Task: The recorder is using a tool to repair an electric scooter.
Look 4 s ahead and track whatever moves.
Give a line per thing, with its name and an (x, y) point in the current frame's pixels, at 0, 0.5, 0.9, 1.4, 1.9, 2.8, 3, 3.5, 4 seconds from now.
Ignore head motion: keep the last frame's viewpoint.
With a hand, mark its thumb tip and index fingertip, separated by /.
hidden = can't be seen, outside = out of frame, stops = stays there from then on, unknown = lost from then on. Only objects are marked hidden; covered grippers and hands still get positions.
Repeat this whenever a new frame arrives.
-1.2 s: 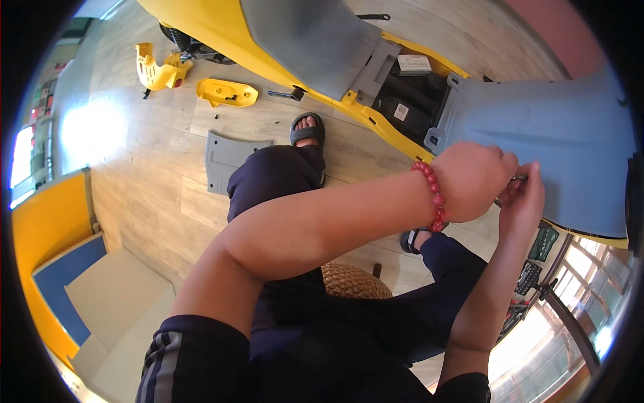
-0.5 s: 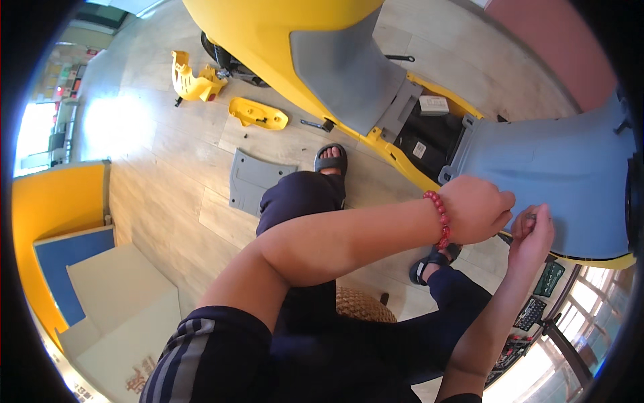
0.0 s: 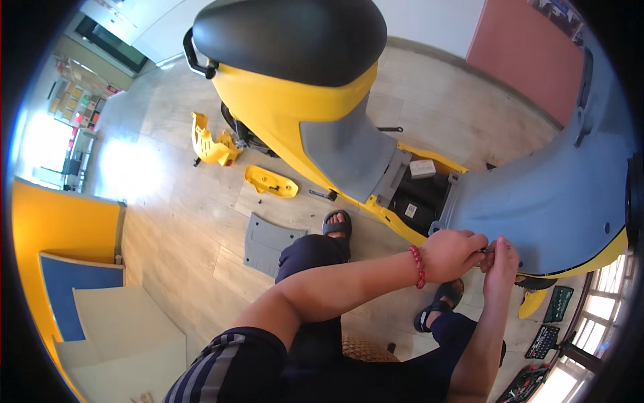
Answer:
small dark metal hand tool: (488, 250) (482, 253) (468, 249) (473, 250) (475, 253) (485, 251) (486, 253) (477, 250) (472, 248)
left hand: (478, 258)/(480, 248) (475, 260)/(474, 250) (467, 256)/(470, 246) (467, 257)/(466, 249) (471, 258)/(468, 252) (477, 260)/(474, 255) (477, 261)/(478, 254) (472, 259)/(468, 253) (467, 257)/(467, 251)
right hand: (503, 236)/(493, 252) (496, 242)/(484, 253) (487, 233)/(471, 248) (485, 236)/(474, 255) (485, 238)/(474, 252) (500, 239)/(483, 254) (504, 239)/(485, 252) (493, 232)/(473, 248) (488, 235)/(468, 246)

